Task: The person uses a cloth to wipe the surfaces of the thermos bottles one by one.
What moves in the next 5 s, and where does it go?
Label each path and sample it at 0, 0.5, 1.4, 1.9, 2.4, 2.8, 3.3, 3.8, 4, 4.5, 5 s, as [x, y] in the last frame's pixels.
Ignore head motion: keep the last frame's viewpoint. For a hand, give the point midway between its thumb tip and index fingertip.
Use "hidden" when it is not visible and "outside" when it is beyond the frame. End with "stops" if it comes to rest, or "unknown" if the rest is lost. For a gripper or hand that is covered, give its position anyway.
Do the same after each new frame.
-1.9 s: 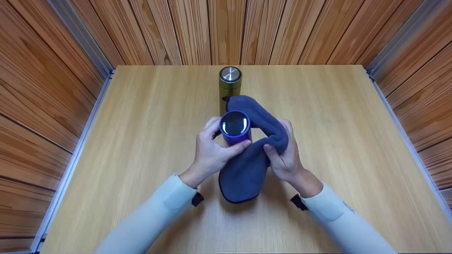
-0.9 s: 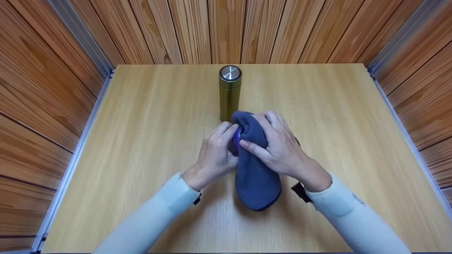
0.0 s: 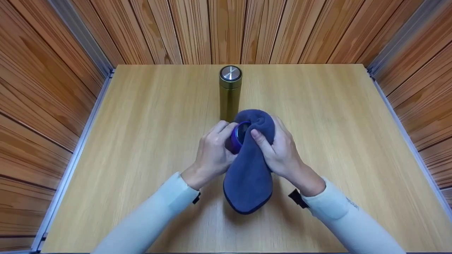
purple thermos bottle: [237, 139] [236, 137] [235, 136] [234, 136] [234, 135] [233, 134] [232, 132] [223, 127] [223, 125] [225, 122] [221, 120]
dark blue-gray cloth: [250, 162] [246, 161] [248, 161] [243, 161] [248, 166] [248, 160] [246, 156] [258, 145] [259, 147] [261, 149] [263, 149]
left hand: [249, 137] [242, 132] [246, 134] [244, 133] [244, 132] [245, 133] [240, 127] [230, 118] [225, 116] [215, 113] [201, 110]
right hand: [257, 127] [248, 133] [253, 123] [248, 132] [247, 129] [251, 121] [253, 120] [271, 122] [273, 125] [274, 125] [279, 125]

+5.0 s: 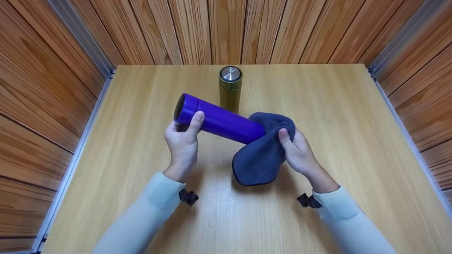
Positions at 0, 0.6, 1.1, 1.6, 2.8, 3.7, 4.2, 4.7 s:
dark blue-gray cloth: [263, 150] [264, 149] [258, 155] [266, 157] [269, 160] [262, 148] [265, 156] [263, 158]
left hand: [201, 111] [187, 110] [194, 113] [199, 113] [199, 114] [198, 113] [199, 111] [196, 109]
right hand: [279, 126] [280, 129] [269, 123] [276, 119] [286, 126] [275, 125] [279, 118] [281, 122]

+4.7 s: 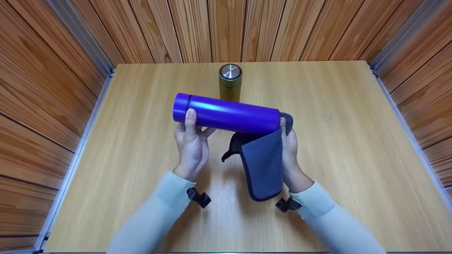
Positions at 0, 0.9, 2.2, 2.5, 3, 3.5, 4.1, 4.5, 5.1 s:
purple thermos bottle: [227, 114] [204, 115] [178, 122] stops
dark blue-gray cloth: [263, 157] [264, 153] [283, 145] stops
left hand: [196, 107] [191, 110] [182, 110] [178, 109] [175, 107] [198, 111] [224, 112] [226, 102] [229, 91]
right hand: [281, 120] [284, 135] [302, 126] [302, 126] [302, 127] stops

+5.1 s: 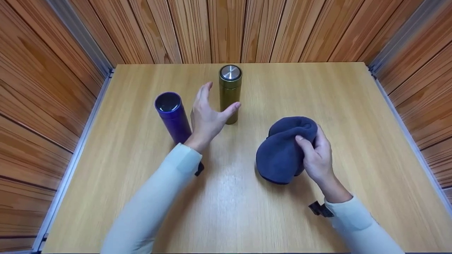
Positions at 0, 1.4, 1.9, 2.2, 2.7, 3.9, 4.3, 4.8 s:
olive-gold thermos bottle: [230, 95] [230, 95] [230, 96] [230, 98] [233, 107] [250, 129] stops
dark blue-gray cloth: [284, 150] [284, 149] [284, 149] [285, 148] [284, 147] [270, 143] [267, 144] [272, 148]
left hand: [229, 92] [235, 79] [237, 77] [238, 79] [243, 88] [259, 105] [261, 105] [261, 108]
right hand: [303, 130] [303, 130] [303, 130] [303, 129] [303, 128] [277, 115] [266, 115] [270, 116]

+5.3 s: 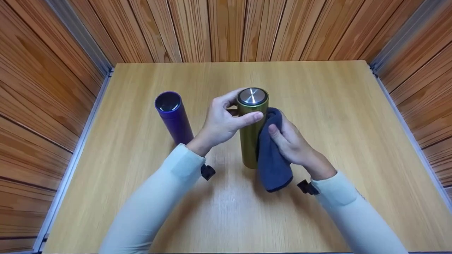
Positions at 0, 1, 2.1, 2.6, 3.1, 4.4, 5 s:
left hand: [262, 103] [263, 102] [263, 103] [258, 101] [255, 100] [253, 103] [249, 97]

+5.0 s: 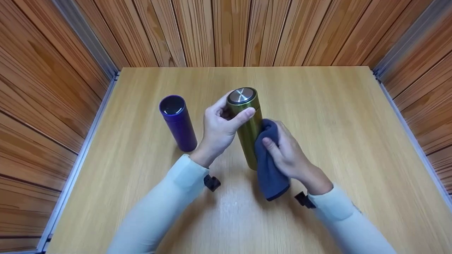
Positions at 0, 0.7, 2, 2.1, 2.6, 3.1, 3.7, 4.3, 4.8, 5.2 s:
olive-gold thermos bottle: [249, 130] [250, 128] [249, 127] [249, 127] [245, 124] [245, 124] [249, 131] [248, 137] [254, 137] [254, 142]
dark blue-gray cloth: [270, 160] [271, 156] [267, 163] [270, 164] [271, 166] [266, 166] [274, 170] [275, 146] [278, 144] [284, 145]
left hand: [252, 102] [255, 101] [252, 97] [250, 97] [244, 94] [243, 94] [248, 100] [258, 107] stops
right hand: [266, 131] [267, 125] [266, 132] [268, 132] [269, 138] [263, 140] [273, 138] [279, 115] [271, 111] [270, 108]

